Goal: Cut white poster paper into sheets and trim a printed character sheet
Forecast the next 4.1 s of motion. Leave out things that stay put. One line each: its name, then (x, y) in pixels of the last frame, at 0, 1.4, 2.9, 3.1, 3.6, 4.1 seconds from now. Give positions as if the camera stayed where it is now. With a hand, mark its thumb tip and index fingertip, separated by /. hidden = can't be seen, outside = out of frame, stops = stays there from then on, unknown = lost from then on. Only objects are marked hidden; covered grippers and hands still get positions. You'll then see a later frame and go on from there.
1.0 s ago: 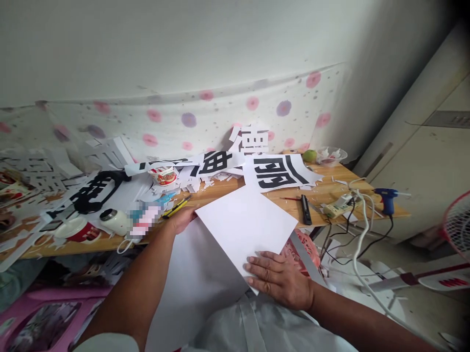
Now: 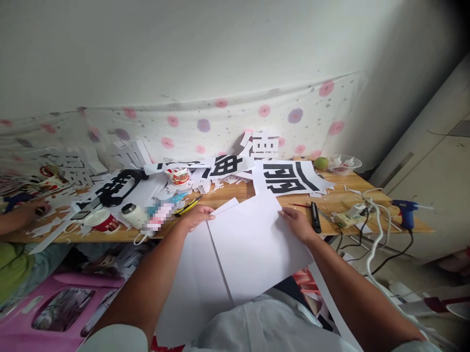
small square white poster sheet: (257, 243) (232, 257) (256, 213) stops
long white poster sheet: (195, 298) (185, 307) (201, 280) (202, 280) (208, 264) (210, 260)
left hand: (216, 218)/(217, 217) (222, 212)/(217, 219) (218, 209)/(215, 203) stops

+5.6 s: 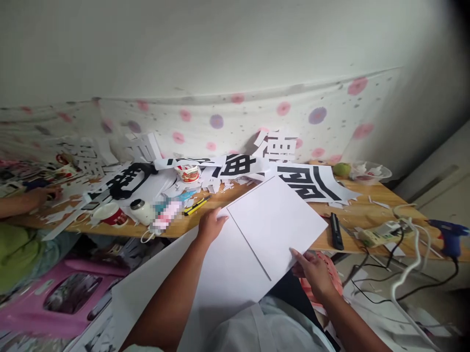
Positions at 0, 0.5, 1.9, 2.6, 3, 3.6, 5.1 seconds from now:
small square white poster sheet: (276, 223) (277, 221) (277, 201) (274, 214) (274, 221) (274, 226) (274, 230)
long white poster sheet: (214, 284) (215, 282) (215, 271) (218, 266) (217, 269) (219, 269) (218, 275)
left hand: (226, 216)/(221, 208) (214, 228)/(209, 219) (220, 210)/(218, 204) (222, 211)/(220, 205) (234, 208)/(231, 201) (234, 212)/(230, 206) (232, 218)/(229, 217)
right hand: (291, 249)/(295, 261) (292, 250)/(295, 261) (295, 228)/(299, 236) (294, 237)/(299, 248) (293, 244)/(298, 256) (294, 250)/(298, 262) (299, 255)/(300, 266)

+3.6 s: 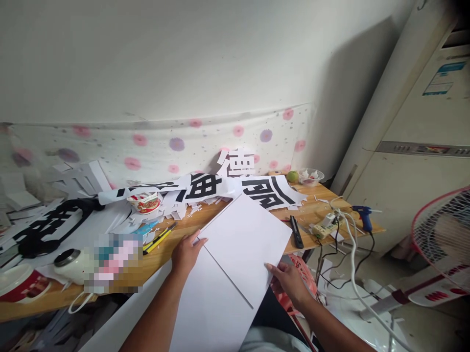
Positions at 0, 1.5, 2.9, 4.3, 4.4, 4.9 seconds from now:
long white poster sheet: (191, 313) (190, 322) (187, 331) (182, 337) (186, 328) (189, 317)
left hand: (204, 238)/(200, 231) (201, 245)/(199, 244) (200, 243)/(201, 238) (198, 242)/(200, 236) (198, 242)/(201, 236) (203, 251)/(202, 240)

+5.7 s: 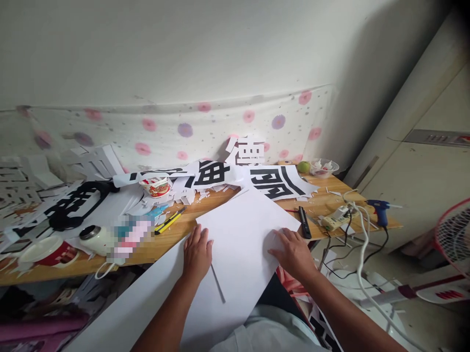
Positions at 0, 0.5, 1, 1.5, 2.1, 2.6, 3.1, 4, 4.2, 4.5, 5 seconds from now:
small square white poster sheet: (251, 240) (229, 262) (230, 276) (230, 274) (228, 276) (227, 277) (227, 266) (249, 240) (248, 237) stops
long white poster sheet: (191, 305) (182, 313) (182, 311) (183, 315) (184, 313) (183, 315) (186, 309) (186, 304) (188, 297) (190, 289) (191, 292)
left hand: (209, 241)/(209, 230) (208, 226)/(211, 216) (215, 223)/(211, 214) (214, 226)/(209, 217) (210, 230)/(207, 220) (209, 230)/(204, 223) (206, 226)/(200, 220) (236, 268)/(232, 251) (236, 267)/(231, 244) (233, 268)/(227, 244) (233, 268)/(227, 244)
right hand: (274, 249)/(275, 232) (259, 292)/(251, 282) (248, 308)/(249, 311) (272, 261)/(274, 271) (268, 266)/(271, 276) (264, 276)/(271, 288) (266, 253)/(267, 255) (258, 199)/(256, 195) (259, 202)/(256, 196) (261, 204)/(256, 196) (264, 201)/(263, 196)

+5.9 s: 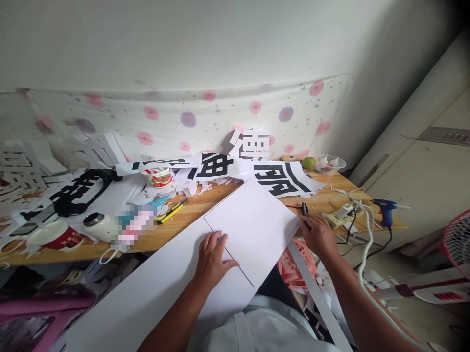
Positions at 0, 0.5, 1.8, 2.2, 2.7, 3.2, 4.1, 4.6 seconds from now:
small square white poster sheet: (252, 227) (254, 228) (250, 226) (251, 224) (252, 215) (258, 218) (257, 220) (254, 220)
long white poster sheet: (187, 288) (193, 284) (199, 282) (195, 285) (199, 276) (195, 281) (196, 280) (199, 269)
left hand: (235, 260)/(229, 236) (233, 259)/(227, 236) (209, 216)/(206, 214) (212, 214)/(205, 218) (215, 207)/(208, 209) (219, 210)/(213, 213) (249, 233)/(241, 227) (247, 231)/(243, 222)
right hand: (301, 222)/(299, 216) (273, 251)/(275, 224) (269, 259)/(272, 225) (273, 255)/(277, 231) (271, 242)/(272, 246) (274, 241)/(276, 243) (281, 237)/(289, 251) (264, 195)/(266, 189)

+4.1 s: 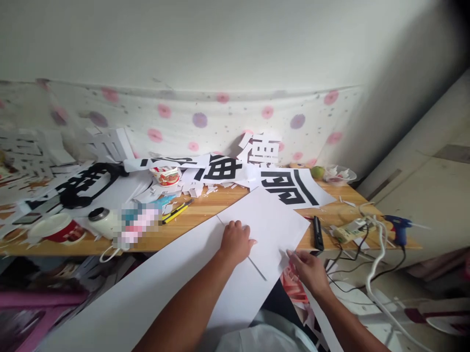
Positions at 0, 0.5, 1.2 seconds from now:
long white poster sheet: (198, 286) (202, 274) (200, 273)
right hand: (289, 247)/(297, 263) (272, 201)/(273, 195) (310, 215)/(311, 211)

